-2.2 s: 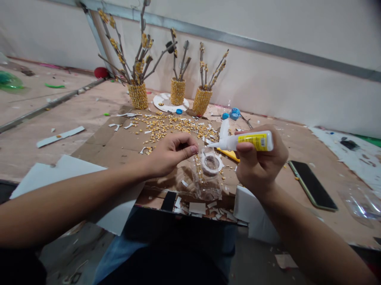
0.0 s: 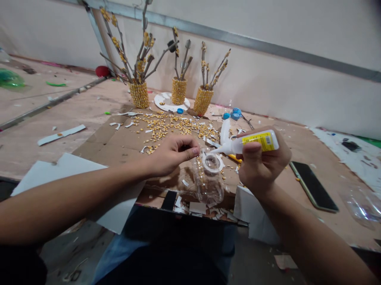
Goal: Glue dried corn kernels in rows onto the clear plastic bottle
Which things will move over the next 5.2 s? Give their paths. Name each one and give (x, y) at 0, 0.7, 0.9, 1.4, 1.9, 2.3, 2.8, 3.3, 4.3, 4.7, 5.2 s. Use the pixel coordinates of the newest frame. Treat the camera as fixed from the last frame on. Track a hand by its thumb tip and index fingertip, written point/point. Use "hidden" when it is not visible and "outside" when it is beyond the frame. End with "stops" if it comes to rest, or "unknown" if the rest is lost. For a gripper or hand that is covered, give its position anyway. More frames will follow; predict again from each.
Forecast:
white glue bottle with yellow label: (250, 143) (250, 144) (249, 145) (249, 146) (249, 147) (248, 148) (255, 145) (257, 147) (254, 139) (251, 141) (248, 144)
right hand: (247, 143)/(238, 141) (242, 145)/(238, 145) (240, 145)/(237, 145) (238, 148)/(237, 148) (237, 148)/(237, 148) (234, 148)/(239, 149) (251, 143)/(245, 148) (247, 136)/(246, 145) (251, 139)/(243, 139) (241, 132)/(245, 147) (240, 132)/(251, 153)

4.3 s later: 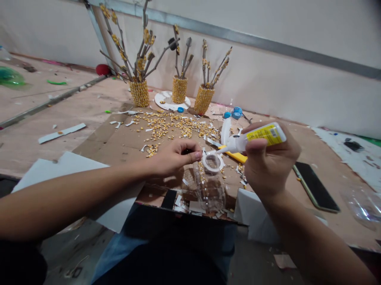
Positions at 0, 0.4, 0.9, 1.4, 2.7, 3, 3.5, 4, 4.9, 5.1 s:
white glue bottle with yellow label: (255, 138) (252, 140) (249, 143) (249, 143) (251, 139) (247, 142) (244, 144) (245, 147) (249, 150) (249, 150)
right hand: (252, 137)/(244, 138) (241, 130)/(246, 146) (241, 131)/(252, 152) (241, 130)/(254, 155) (246, 133)/(251, 148) (240, 138)/(249, 149) (235, 144)/(245, 151) (234, 149)/(244, 152) (236, 156)/(243, 153) (237, 156)/(244, 153)

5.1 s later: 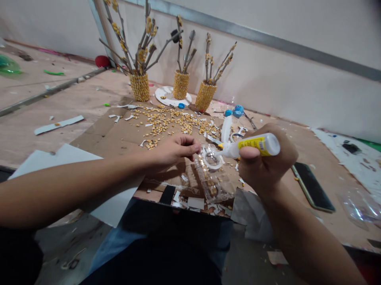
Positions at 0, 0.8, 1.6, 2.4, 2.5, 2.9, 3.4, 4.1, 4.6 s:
clear plastic bottle: (213, 174) (210, 168) (207, 159) (205, 151) (205, 151) (204, 151) (206, 153) (183, 134) (190, 140)
white glue bottle with yellow label: (251, 146) (255, 148) (259, 150) (265, 153) (265, 154) (262, 152) (250, 145) (238, 136) (236, 137)
left hand: (205, 150)/(197, 155) (203, 145)/(195, 151) (199, 137)/(190, 145) (193, 133)/(187, 140) (193, 133)/(186, 140) (194, 133)/(185, 140) (195, 130)/(186, 139) (178, 117)/(178, 123) (186, 131)/(194, 133)
right hand: (239, 152)/(245, 150) (242, 154)/(244, 151) (247, 155)/(247, 153) (256, 158)/(256, 156) (256, 159)/(256, 156) (251, 158)/(251, 150) (246, 143)/(244, 140) (239, 128)/(238, 131) (237, 138)/(236, 136)

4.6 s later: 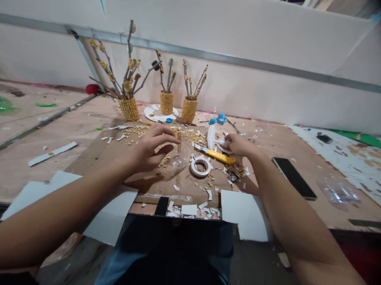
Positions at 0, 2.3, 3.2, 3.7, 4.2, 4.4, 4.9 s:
clear plastic bottle: (177, 154) (181, 153) (171, 166) (172, 155) (153, 151) (158, 160) (166, 163)
yellow utility knife: (218, 156) (218, 156) (218, 156) (218, 156) (218, 154) (214, 151) (220, 147)
left hand: (173, 146)/(180, 146) (174, 152)/(178, 149) (174, 141)/(164, 149) (164, 137)/(159, 139) (157, 134)/(150, 136) (167, 138)/(159, 142) (172, 143)/(158, 149)
right hand: (224, 143)/(224, 142) (225, 169)/(228, 168) (203, 161)/(202, 153) (213, 146)/(216, 143) (213, 156)/(216, 152) (215, 157)/(216, 156) (218, 151)/(221, 152)

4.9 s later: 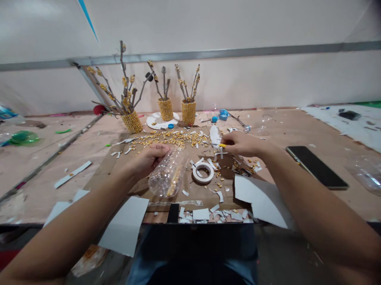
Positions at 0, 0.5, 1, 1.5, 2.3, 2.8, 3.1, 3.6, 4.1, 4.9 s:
clear plastic bottle: (168, 172) (178, 149) (178, 152) (179, 152) (185, 146) stops
yellow utility knife: (224, 146) (218, 133) (207, 136) (189, 132) (213, 117) (205, 144) (197, 161) (197, 161) (198, 162) (207, 177)
left hand: (173, 150)/(162, 158) (168, 143)/(169, 148) (176, 147)/(177, 147) (173, 147)/(175, 148) (171, 153)/(172, 149) (189, 166)/(189, 164) (186, 160)/(185, 163) (187, 161)/(184, 163) (189, 177)/(186, 179) (194, 169)/(189, 175)
right hand: (223, 150)/(227, 150) (214, 139)/(213, 140) (205, 142)/(205, 142) (187, 141)/(192, 141) (201, 139)/(205, 141) (188, 163)/(193, 164) (197, 174)/(201, 167) (190, 168)/(199, 166) (192, 169)/(201, 167) (192, 172)/(188, 172)

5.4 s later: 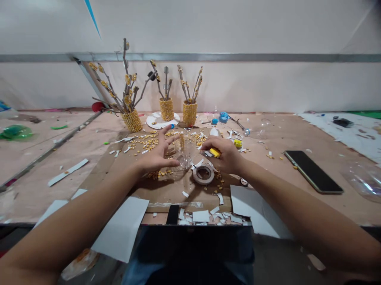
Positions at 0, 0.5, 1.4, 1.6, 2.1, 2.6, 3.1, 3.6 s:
clear plastic bottle: (185, 150) (174, 145) (179, 146) (179, 146) (182, 147) (183, 149) (183, 150) (184, 154)
yellow utility knife: (214, 153) (213, 156) (210, 176) (211, 174) (212, 163) (210, 163) (210, 161) (210, 146)
left hand: (182, 165)/(176, 128) (174, 150)/(176, 130) (179, 154)/(176, 130) (180, 156)/(176, 133) (181, 159)/(174, 135) (185, 161)/(175, 134) (186, 159)/(177, 135) (186, 165)/(183, 133)
right hand: (204, 155)/(203, 153) (202, 158)/(200, 157) (195, 167)/(192, 167) (194, 167)/(194, 167) (195, 168)/(197, 156) (194, 165)/(196, 154) (192, 166)/(197, 152) (200, 150)/(200, 141)

